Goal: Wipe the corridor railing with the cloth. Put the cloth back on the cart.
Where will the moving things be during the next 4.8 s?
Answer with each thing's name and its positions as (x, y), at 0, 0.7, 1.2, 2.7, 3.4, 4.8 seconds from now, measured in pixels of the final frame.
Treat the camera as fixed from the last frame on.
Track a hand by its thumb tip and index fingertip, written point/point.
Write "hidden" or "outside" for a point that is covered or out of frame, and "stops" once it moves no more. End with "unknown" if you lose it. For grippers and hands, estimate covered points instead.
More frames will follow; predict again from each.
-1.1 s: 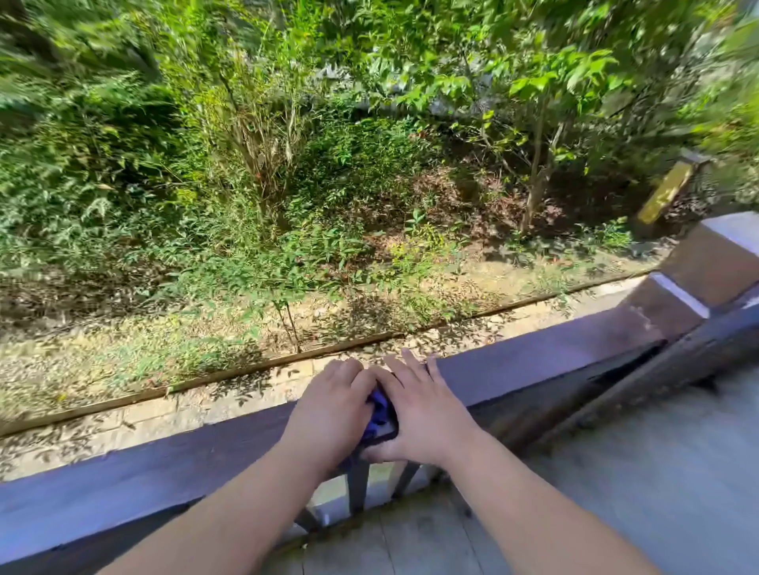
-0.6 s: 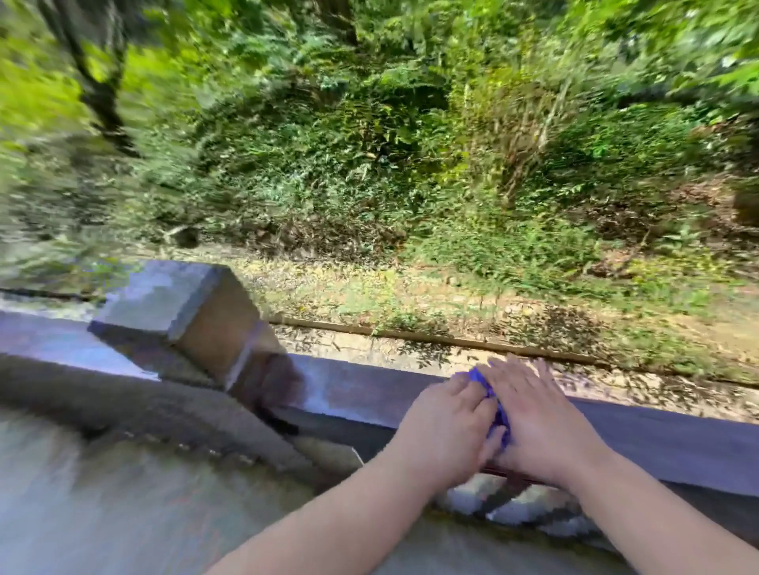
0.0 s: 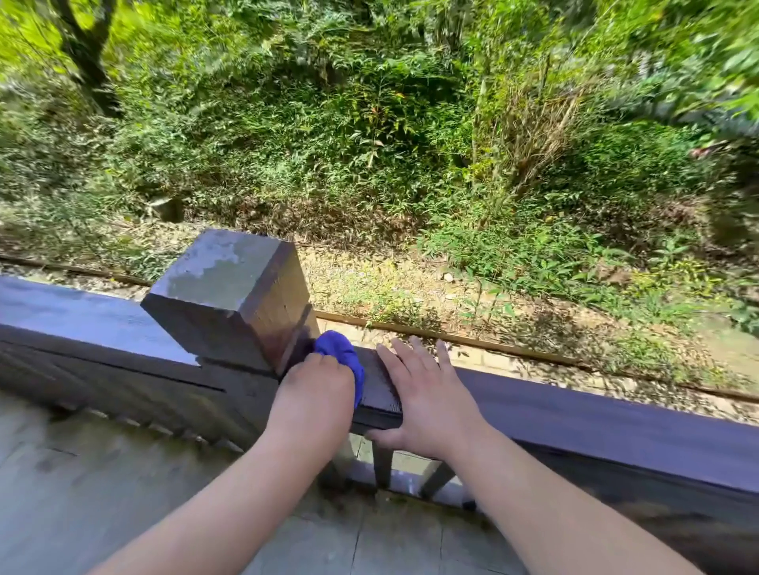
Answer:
blue cleaning cloth: (340, 360) (572, 406) outside outside hidden hidden
left hand: (336, 387)/(340, 382) (608, 461)/(609, 447) outside outside unknown
right hand: (366, 431)/(382, 344) (619, 478)/(621, 382) outside outside unknown

